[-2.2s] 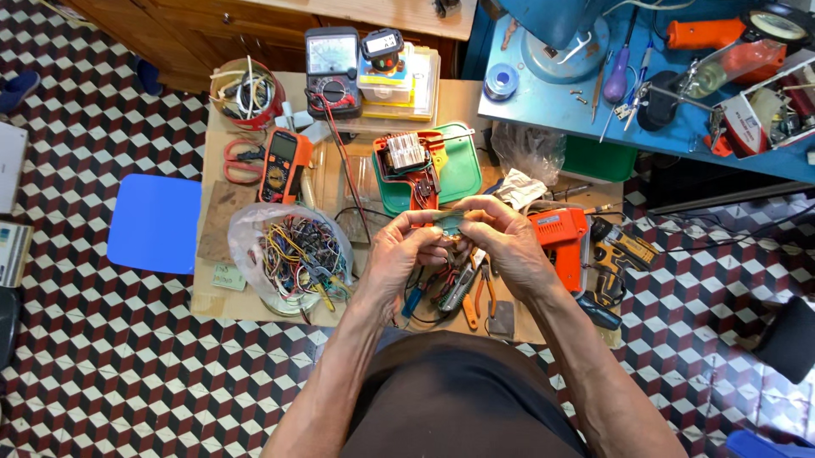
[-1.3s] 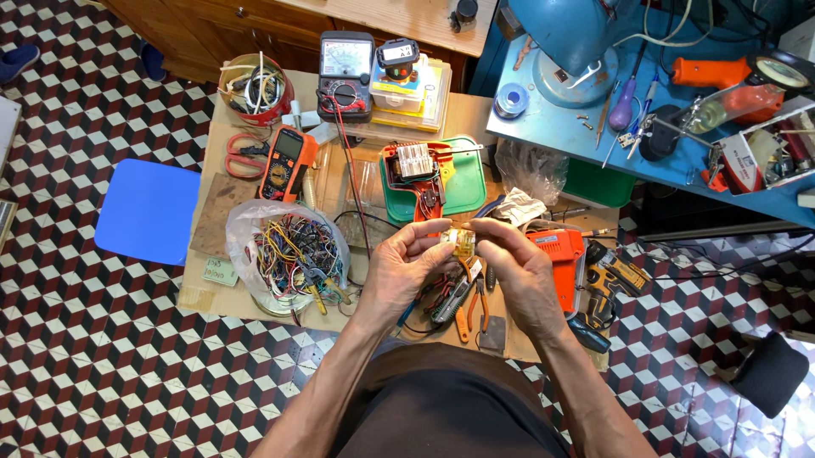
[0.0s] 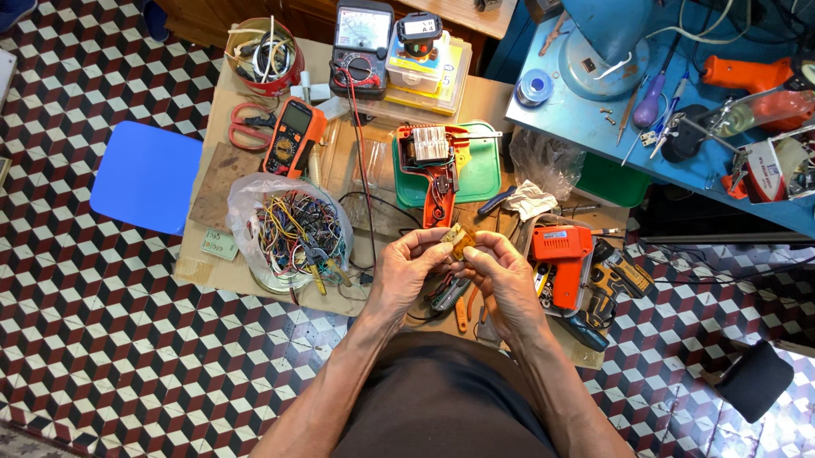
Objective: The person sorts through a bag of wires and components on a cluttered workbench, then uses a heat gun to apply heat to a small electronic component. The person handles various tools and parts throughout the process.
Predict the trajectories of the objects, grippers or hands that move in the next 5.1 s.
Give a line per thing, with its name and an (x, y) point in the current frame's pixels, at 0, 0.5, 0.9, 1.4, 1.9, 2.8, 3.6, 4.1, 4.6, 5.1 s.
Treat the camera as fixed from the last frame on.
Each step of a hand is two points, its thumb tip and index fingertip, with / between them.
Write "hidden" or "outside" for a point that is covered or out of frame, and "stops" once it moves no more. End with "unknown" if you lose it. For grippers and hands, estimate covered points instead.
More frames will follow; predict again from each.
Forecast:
small yellow and green circuit board: (458, 239) (433, 256) (342, 269) hidden hidden hidden hidden hidden hidden hidden
tangled bundle of colored wires: (298, 232) (298, 232) (298, 232) (292, 231) (304, 234) (304, 235) (302, 229) (308, 226) (310, 220) (310, 232)
left hand: (448, 244)/(452, 231) (413, 255)/(421, 249) (268, 245)/(236, 242) (236, 227)/(224, 196) (224, 224)/(218, 203) (238, 237)/(254, 218) (273, 258)/(267, 241) (307, 238)/(300, 220) (315, 220)/(305, 215) (305, 219)/(308, 223)
right hand: (472, 250)/(472, 237) (446, 260)/(443, 252) (350, 271)/(349, 261) (287, 214)/(287, 203) (271, 236)/(268, 231) (299, 248)/(302, 244) (336, 216)/(339, 200) (336, 217)/(342, 214) (330, 215)/(335, 214) (324, 213)/(328, 214)

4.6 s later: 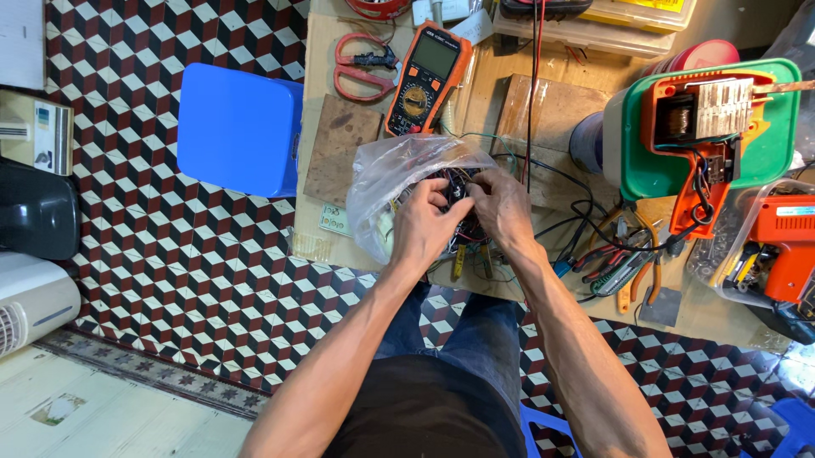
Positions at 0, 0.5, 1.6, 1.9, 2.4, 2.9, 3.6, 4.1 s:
tangled bundle of colored wires: (448, 195) (444, 207) (450, 212) (459, 212) (449, 210) (443, 208) (436, 201) (431, 196)
yellow-handled wire stripper: (471, 258) (471, 258) (471, 258) (476, 252) (538, 247) (547, 213) stops
left hand: (462, 199)/(442, 190) (437, 190)/(434, 192) (437, 244)/(394, 188) (453, 226)/(414, 184) (426, 203)/(407, 179) (411, 201)/(402, 183) (405, 207)/(398, 191) (395, 204)/(388, 194)
right hand: (471, 186)/(474, 182) (465, 185)/(466, 183) (490, 264)/(500, 249) (461, 265)/(493, 238) (532, 250)/(530, 238) (526, 241)/(530, 226) (445, 225)/(445, 222) (394, 255)/(405, 233)

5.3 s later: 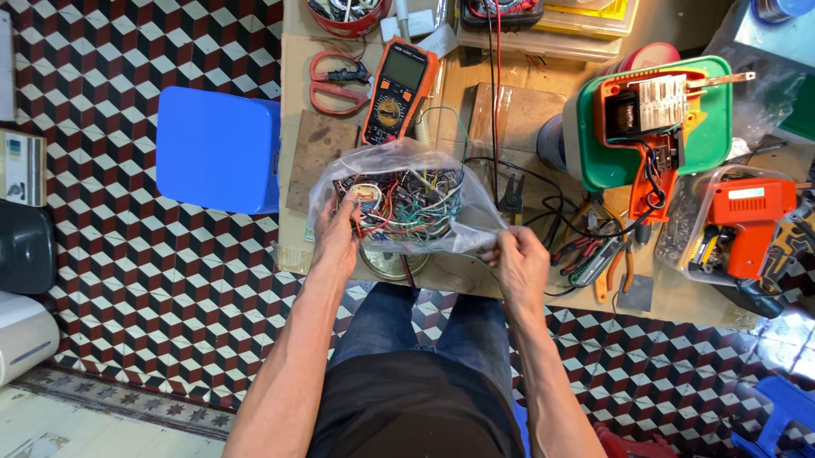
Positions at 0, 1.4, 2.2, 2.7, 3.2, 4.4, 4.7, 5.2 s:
clear plastic bag: (405, 198) (423, 192) (426, 194) (421, 196) stops
tangled bundle of colored wires: (405, 204) (415, 199) (425, 204) stops
left hand: (351, 192)/(352, 190) (408, 193)/(423, 162) (406, 179)/(422, 170) stops
right hand: (504, 231)/(494, 237) (450, 233)/(445, 219) (463, 221)/(465, 216) (461, 222)/(456, 214) (454, 211)/(461, 207) (452, 215)/(462, 212) (454, 217)/(460, 216) (463, 209)/(464, 199)

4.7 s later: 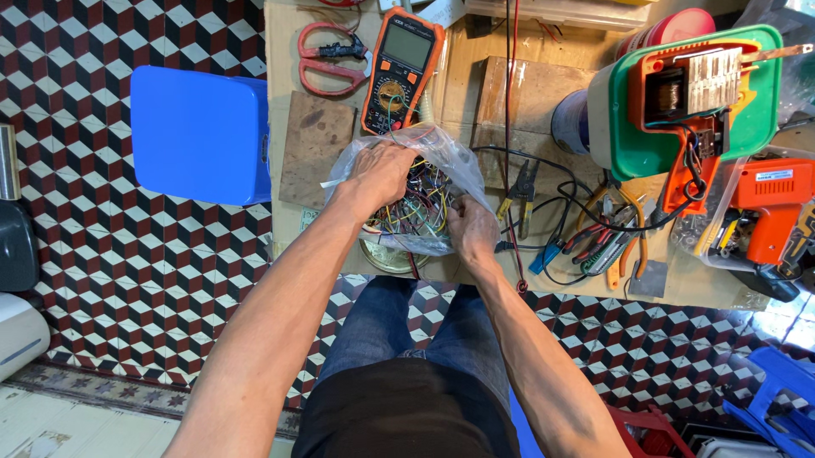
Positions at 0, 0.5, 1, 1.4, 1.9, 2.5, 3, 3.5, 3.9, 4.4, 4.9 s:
clear plastic bag: (410, 190) (411, 188) (410, 189) (402, 190) (401, 205) (395, 203) (411, 199) (413, 199) (417, 204) (418, 206) (414, 199)
tangled bundle of colored wires: (416, 200) (417, 199) (416, 200) (413, 203) (405, 214) (384, 232) (384, 232) (394, 228) (405, 233) (391, 239) (392, 221)
tiny silver component: hidden hidden hidden (463, 229) (472, 262) (469, 251) hidden hidden hidden hidden hidden
left hand: (396, 170)/(414, 157) (397, 170)/(413, 157) (394, 170)/(412, 156) (397, 181)/(415, 150) (421, 206)/(425, 187) (375, 267)/(375, 246) (354, 239)/(342, 221) (371, 221)/(365, 211) (381, 215)/(382, 209) (349, 256)/(344, 239) (358, 230)/(353, 214)
right hand: (449, 211)/(455, 209) (460, 203)/(460, 192) (457, 206)/(459, 202) (477, 235)/(463, 227) (484, 271)/(477, 252) (482, 255)/(474, 244) (481, 238)/(483, 221) (443, 258)/(442, 243) (444, 249)/(437, 240) (391, 254)/(386, 236) (391, 236)/(397, 225)

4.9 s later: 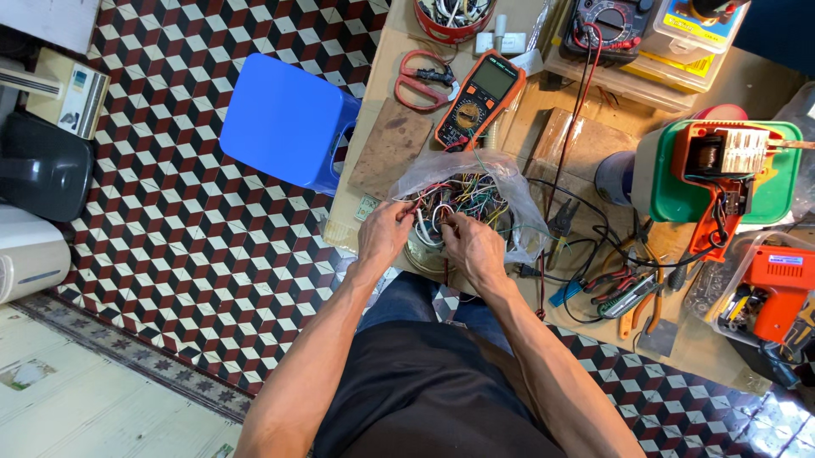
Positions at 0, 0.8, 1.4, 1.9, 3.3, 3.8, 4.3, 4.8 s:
clear plastic bag: (466, 205) (472, 204) (461, 198) (469, 199) (457, 200) (458, 192) (451, 201) (445, 197)
tangled bundle of colored wires: (458, 206) (468, 203) (466, 202) (477, 217) (518, 194) (520, 182) (499, 195) (445, 194)
left hand: (413, 218)/(411, 204) (411, 175)/(401, 179) (385, 158)/(376, 174) (394, 168)/(387, 172) (433, 216)/(438, 208) (447, 193)/(453, 187) (449, 196)/(448, 185) (420, 263)/(415, 253)
right hand: (444, 227)/(449, 220) (486, 230)/(494, 230) (463, 224)/(466, 221) (498, 218)/(497, 213) (536, 200)/(550, 181) (543, 195)/(555, 177) (517, 212)/(528, 191) (434, 206)/(442, 178)

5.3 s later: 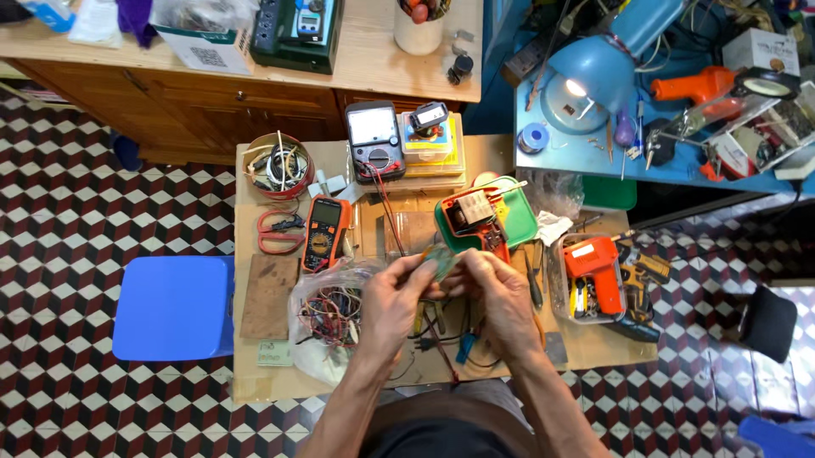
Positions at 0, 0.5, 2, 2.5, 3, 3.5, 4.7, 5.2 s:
small yellow and green circuit board: (441, 262) (512, 244) (507, 252) (456, 204) (459, 208) (461, 210) (514, 227) (533, 240)
left hand: (429, 267)/(436, 261) (504, 252)/(500, 246) (473, 254)/(487, 255) (448, 207)/(445, 196) (449, 203)/(442, 191) (466, 235)/(456, 207) (517, 249)/(502, 221) (541, 256)/(530, 239)
right hand: (470, 257)/(450, 262) (528, 245)/(518, 248) (520, 260)/(519, 247) (519, 245)/(516, 220) (528, 242)/(528, 219) (526, 248)/(525, 226) (542, 236)/(525, 228) (554, 238)/(539, 235)

